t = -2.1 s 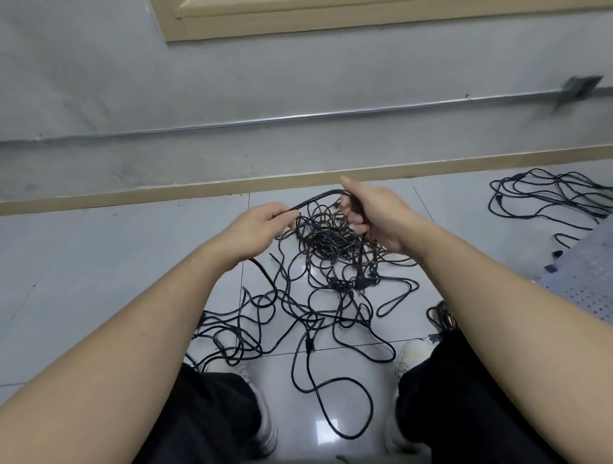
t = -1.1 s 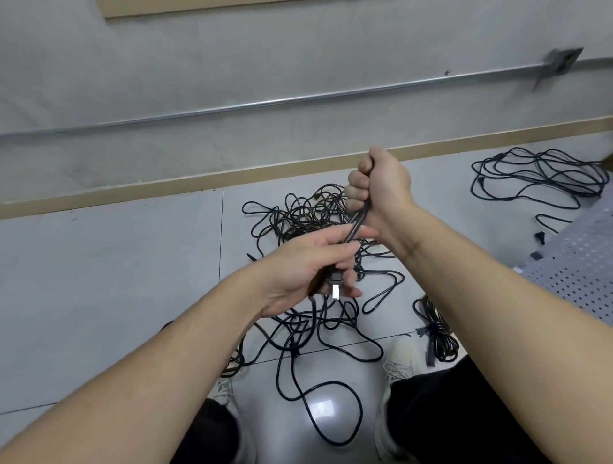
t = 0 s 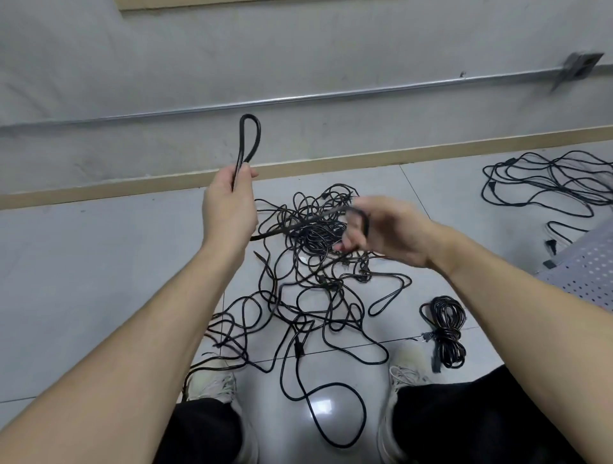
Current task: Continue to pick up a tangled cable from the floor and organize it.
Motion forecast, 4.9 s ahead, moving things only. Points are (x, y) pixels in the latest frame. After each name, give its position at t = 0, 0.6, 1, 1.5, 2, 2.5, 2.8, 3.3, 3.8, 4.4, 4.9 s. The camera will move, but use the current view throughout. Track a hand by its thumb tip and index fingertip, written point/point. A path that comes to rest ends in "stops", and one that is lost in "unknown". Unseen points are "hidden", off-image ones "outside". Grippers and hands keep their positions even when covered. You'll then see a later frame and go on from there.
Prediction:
black power cable: (239, 177) (338, 198) (331, 214) (345, 225) (351, 221) (332, 197) (294, 184) (257, 183) (327, 210) (338, 219) (342, 223)
left hand: (243, 166)/(260, 174) (363, 221)/(335, 229) (351, 224)/(342, 245) (366, 242)/(353, 257) (365, 227)/(347, 260) (335, 194)/(326, 231) (289, 166)/(297, 198) (277, 172)/(283, 209) (334, 219)/(318, 252) (360, 233)/(337, 255) (368, 229)/(357, 253)
right hand: (344, 211)/(357, 230) (361, 148)/(355, 159) (363, 156)/(373, 172) (366, 160)/(380, 177) (372, 152)/(376, 173) (364, 181)/(345, 199) (297, 284)/(308, 285) (337, 202)/(347, 220) (354, 167)/(369, 182) (366, 162)/(379, 164) (386, 159)/(373, 171)

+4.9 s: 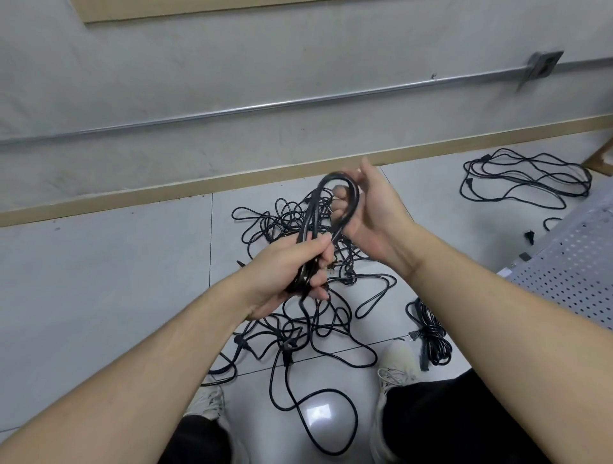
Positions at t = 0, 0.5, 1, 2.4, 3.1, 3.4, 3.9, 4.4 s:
black power cable: (314, 230) (255, 195) (202, 187) (286, 210) (320, 229) (327, 228) (325, 232) (254, 196)
left hand: (338, 235)/(328, 260) (262, 183)/(275, 198) (220, 181)/(230, 196) (297, 210)/(287, 254) (339, 242)/(334, 274) (339, 241)/(336, 267) (332, 228)/(326, 256) (259, 185)/(272, 200)
right hand: (355, 164)/(343, 176) (294, 294)/(307, 289) (312, 274)/(333, 275) (312, 190)/(330, 211) (345, 166)/(352, 198) (350, 151)/(358, 185) (364, 156)/(346, 192) (274, 296)/(266, 296)

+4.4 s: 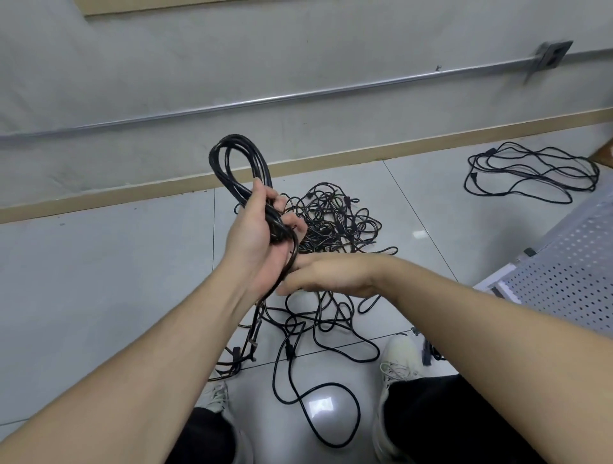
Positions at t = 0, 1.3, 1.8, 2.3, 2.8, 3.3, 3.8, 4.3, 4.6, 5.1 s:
black power cable: (257, 191) (319, 225) (322, 221) (322, 224) (322, 223) (324, 225) (241, 184) (210, 177) (264, 198) (313, 221)
left hand: (262, 181)/(275, 196) (338, 229)/(326, 256) (325, 234)/(309, 254) (340, 241)/(330, 258) (329, 258)/(330, 251) (341, 252)/(342, 244) (270, 197)/(267, 184) (232, 203)/(242, 189) (273, 221)/(287, 219) (311, 195)/(330, 247)
right hand: (277, 292)/(269, 292) (333, 180)/(361, 195) (334, 169)/(335, 168) (337, 172)/(343, 190) (341, 164)/(355, 175) (367, 177)/(335, 196) (289, 280)/(304, 281) (308, 241)/(334, 253) (317, 210)/(310, 222) (322, 191)/(352, 204)

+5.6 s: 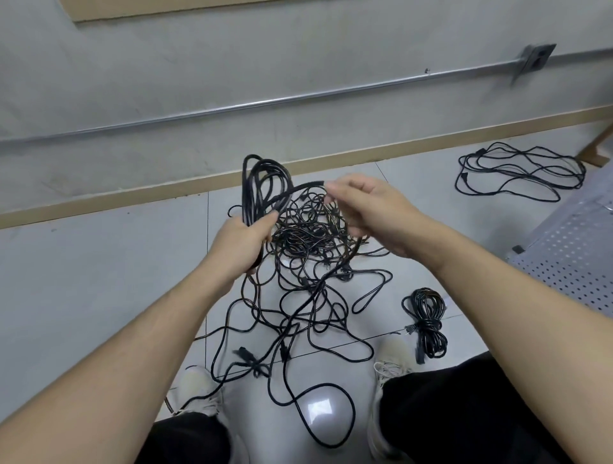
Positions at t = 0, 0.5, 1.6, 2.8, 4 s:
black power cable: (261, 206) (314, 223) (327, 224) (195, 184) (313, 225)
left hand: (276, 210)/(269, 234) (325, 237)/(313, 267) (334, 225)/(327, 248) (214, 185)/(220, 190) (329, 240)/(318, 252)
right hand: (324, 189)/(331, 204) (337, 166)/(348, 178) (353, 154)/(350, 177) (307, 246)/(332, 248) (317, 187)/(356, 191)

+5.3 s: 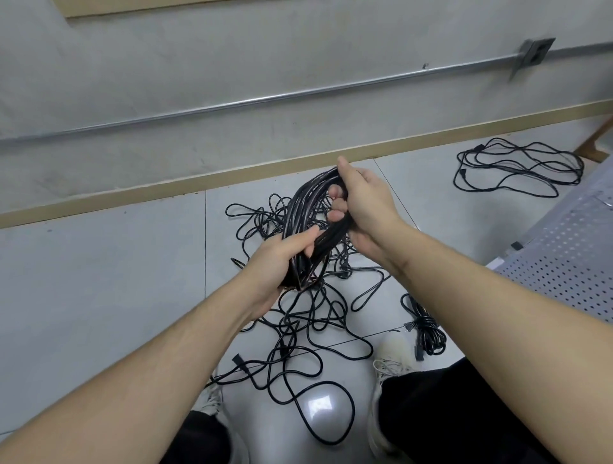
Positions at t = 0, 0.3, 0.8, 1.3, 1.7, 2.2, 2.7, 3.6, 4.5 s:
black power cable: (314, 225) (320, 225) (283, 196) (201, 179) (221, 187) (301, 214) (316, 226) (319, 231) (226, 191)
left hand: (319, 231)/(304, 257) (329, 232)/(353, 262) (294, 193)/(297, 213) (221, 170)/(225, 189) (241, 188)/(245, 193) (312, 230)/(298, 246) (317, 248)/(312, 273) (326, 259)/(327, 265) (244, 187)/(240, 190)
right hand: (337, 162)/(338, 176) (345, 152)/(343, 171) (308, 217)/(298, 234) (286, 274)/(306, 280) (310, 209)/(307, 218) (318, 179)/(331, 190) (328, 173)/(349, 170) (332, 160)/(347, 177) (287, 275)/(304, 278)

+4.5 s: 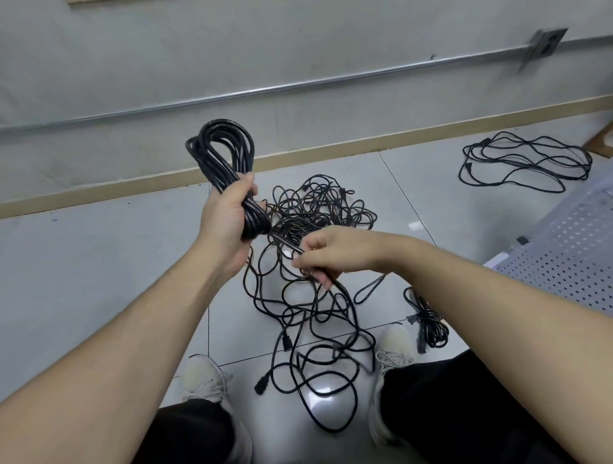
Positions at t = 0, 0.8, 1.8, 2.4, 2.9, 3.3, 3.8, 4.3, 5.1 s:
black power cable: (233, 180) (287, 199) (315, 219) (319, 216) (264, 181) (248, 178) (242, 176) (276, 197) (281, 228)
left hand: (251, 177)/(247, 179) (295, 193)/(293, 226) (324, 232)/(320, 248) (339, 246)/(324, 250) (285, 188)/(286, 193) (272, 187)/(262, 192) (273, 179)/(265, 188) (299, 212)/(293, 221) (290, 242)/(283, 252)
right hand: (293, 265)/(311, 268) (313, 191)/(353, 192) (322, 175)/(330, 169) (332, 154)/(336, 157) (312, 250)/(310, 275) (295, 238)/(310, 264) (322, 261)/(324, 248) (299, 236)/(313, 234) (315, 221)/(326, 214)

